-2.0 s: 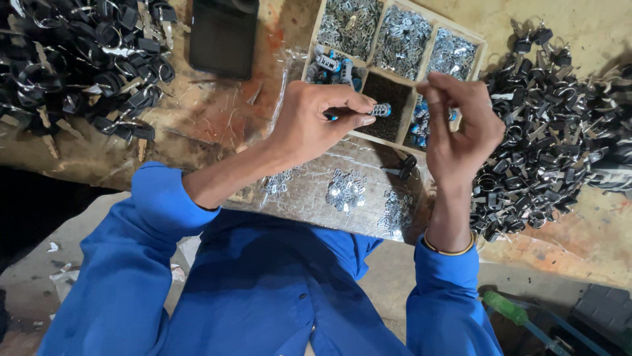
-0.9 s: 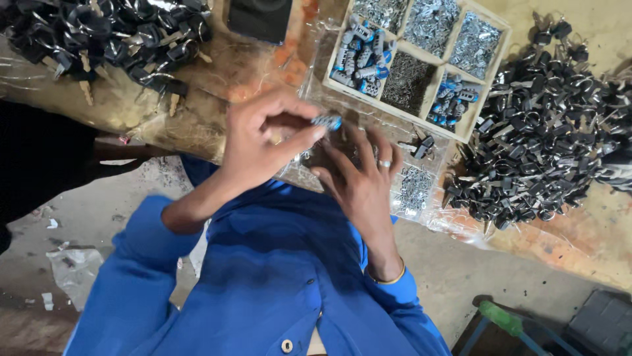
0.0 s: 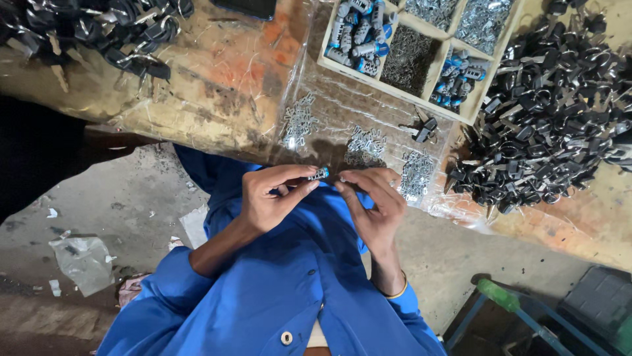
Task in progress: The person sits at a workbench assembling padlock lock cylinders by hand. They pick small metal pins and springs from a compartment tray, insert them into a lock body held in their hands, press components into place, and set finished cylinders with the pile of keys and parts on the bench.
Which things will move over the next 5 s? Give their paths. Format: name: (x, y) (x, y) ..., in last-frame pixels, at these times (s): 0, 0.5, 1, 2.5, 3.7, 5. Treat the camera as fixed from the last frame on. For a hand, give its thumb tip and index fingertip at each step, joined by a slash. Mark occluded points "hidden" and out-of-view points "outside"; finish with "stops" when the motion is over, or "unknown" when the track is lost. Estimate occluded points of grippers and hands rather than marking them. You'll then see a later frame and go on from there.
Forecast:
silver lock cylinder with blue cap: (318, 173) (322, 174) (294, 162) (340, 188) (339, 178) (329, 177)
left hand: (311, 184)/(311, 169) (313, 185)/(314, 173) (286, 174)/(284, 163) (329, 200)/(330, 190) (322, 192)/(328, 180) (321, 188)/(320, 174)
right hand: (340, 184)/(347, 176) (331, 183)/(352, 166) (314, 168)/(322, 153) (377, 182)/(383, 171) (341, 191)/(354, 180) (342, 186)/(345, 183)

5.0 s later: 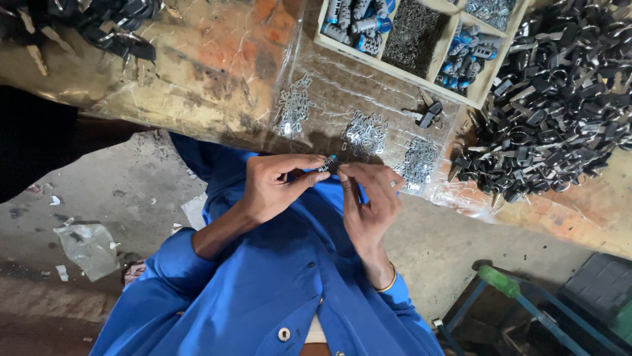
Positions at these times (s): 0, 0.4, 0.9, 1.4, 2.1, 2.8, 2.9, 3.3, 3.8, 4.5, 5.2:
silver lock cylinder with blue cap: (328, 163) (332, 163) (322, 162) (334, 164) (334, 170) (336, 164) (338, 163) (339, 165) (341, 168) (334, 170) hidden
black-headed keys on a ring: (429, 115) (429, 115) (429, 115) (429, 115) (429, 115) (429, 115) (429, 115) (429, 115) (447, 134) (364, 178) hidden
left hand: (320, 175)/(318, 161) (316, 177)/(321, 167) (312, 173)/(313, 159) (325, 177)/(325, 163) (323, 180)/(324, 167) (328, 177)/(327, 161) (326, 177)/(327, 163) (332, 190)/(337, 177) (335, 175)/(341, 160) (329, 179)/(330, 167) (343, 196)/(349, 178)
right hand: (341, 173)/(345, 170) (333, 177)/(348, 172) (347, 181)/(342, 173) (340, 175)/(351, 167) (380, 179)/(395, 160) (344, 177)/(348, 169) (341, 174)/(350, 165) (333, 190)/(347, 176) (421, 132)/(440, 124) (337, 181)/(344, 168) (484, 131)/(499, 119)

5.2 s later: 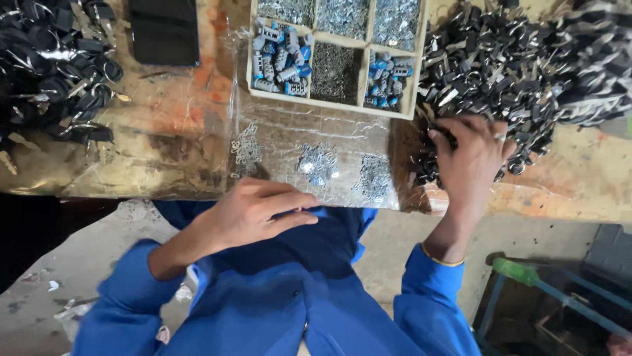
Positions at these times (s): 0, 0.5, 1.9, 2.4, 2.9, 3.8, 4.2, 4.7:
silver lock cylinder with blue cap: hidden hidden (312, 62) (328, 70) (331, 67) (328, 76) (335, 73) (330, 78)
left hand: (311, 223)/(312, 206) (360, 103)/(358, 96) (317, 68)/(329, 55) (331, 83)/(326, 65) (325, 79)/(324, 58) (326, 87)/(324, 69) (326, 84)/(325, 68) (328, 89)/(324, 71)
right hand: (434, 135)/(443, 122) (446, 138)/(453, 140) (355, 90)/(358, 74) (351, 77)/(352, 66) (352, 65)/(359, 57) (340, 77)/(339, 65) (347, 81)/(344, 66) (343, 77)/(339, 66)

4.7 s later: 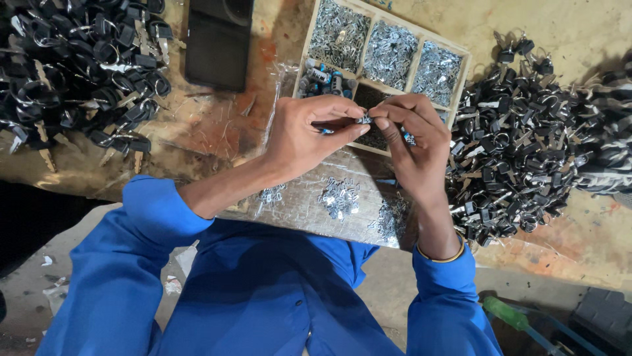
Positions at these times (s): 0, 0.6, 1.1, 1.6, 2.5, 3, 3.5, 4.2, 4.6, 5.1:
silver lock cylinder with blue cap: (364, 120) (369, 119) (364, 124) (374, 119) (369, 123) (367, 125) (371, 119) (367, 119) (372, 115) (366, 90)
left hand: (361, 129)/(360, 113) (363, 129)/(361, 114) (361, 130)/(362, 115) (362, 128)/(364, 114) (360, 130)/(362, 117) (360, 131)/(362, 118) (359, 127)/(358, 117) (362, 126)/(363, 114) (362, 123)/(360, 113) (354, 100)/(348, 85)
right hand: (377, 120)/(376, 110) (378, 120)/(381, 112) (370, 127)/(374, 117) (390, 112)/(394, 103) (380, 124)/(382, 114) (378, 128)/(378, 118) (384, 119)/(386, 113) (379, 121)/(378, 109) (411, 162)/(416, 148) (332, 190)/(337, 173)

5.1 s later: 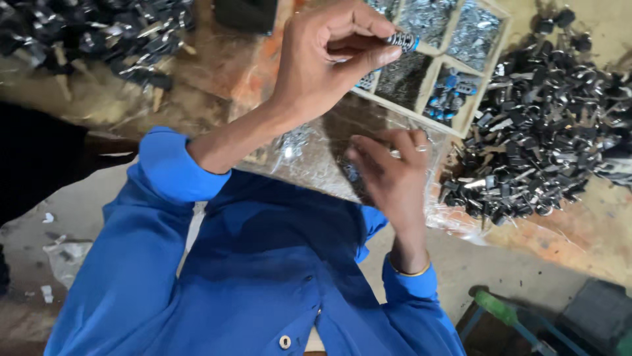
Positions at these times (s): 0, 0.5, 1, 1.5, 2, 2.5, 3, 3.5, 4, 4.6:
silver lock cylinder with blue cap: (403, 42) (299, 151) (330, 191) (331, 190) (309, 179) (329, 190) (337, 204) (332, 202) (335, 196) (332, 194)
left hand: (388, 53)/(384, 35) (292, 160)/(287, 148) (321, 201)/(322, 188) (319, 200)/(321, 188) (298, 189)/(298, 179) (319, 200)/(320, 188) (321, 213)/(326, 207) (319, 210)/(322, 200) (321, 204)/(323, 194) (321, 204)/(321, 192)
right hand: (351, 154)/(357, 136) (327, 201)/(329, 192) (356, 198)/(369, 197) (341, 198)/(354, 189) (326, 194)/(336, 174) (349, 199)/(349, 187) (341, 213)/(356, 201) (366, 214)/(370, 207) (338, 206)/(347, 195) (351, 209)/(359, 200)

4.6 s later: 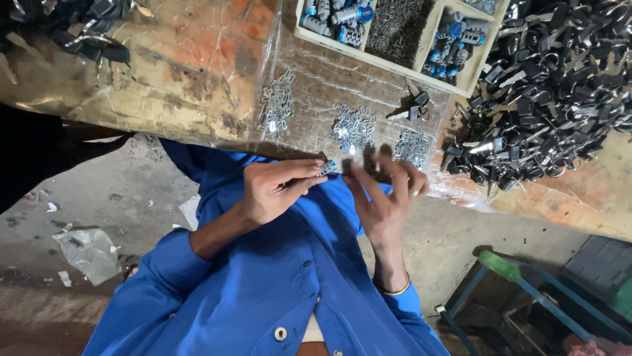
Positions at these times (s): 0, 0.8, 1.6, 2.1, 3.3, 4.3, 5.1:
black-headed keys on a ring: (416, 105) (416, 105) (416, 105) (416, 105) (416, 105) (389, 160) (545, 109)
left hand: (317, 178)/(316, 166) (317, 182)/(319, 174) (317, 178)/(320, 166) (321, 179)/(319, 166) (317, 175)/(322, 164) (327, 163)/(326, 149) (335, 187)/(338, 170)
right hand: (349, 181)/(357, 171) (334, 179)/(340, 169) (334, 178)/(342, 167) (367, 185)/(380, 171) (331, 176)/(345, 162) (372, 164)/(379, 149) (520, 89)/(534, 82)

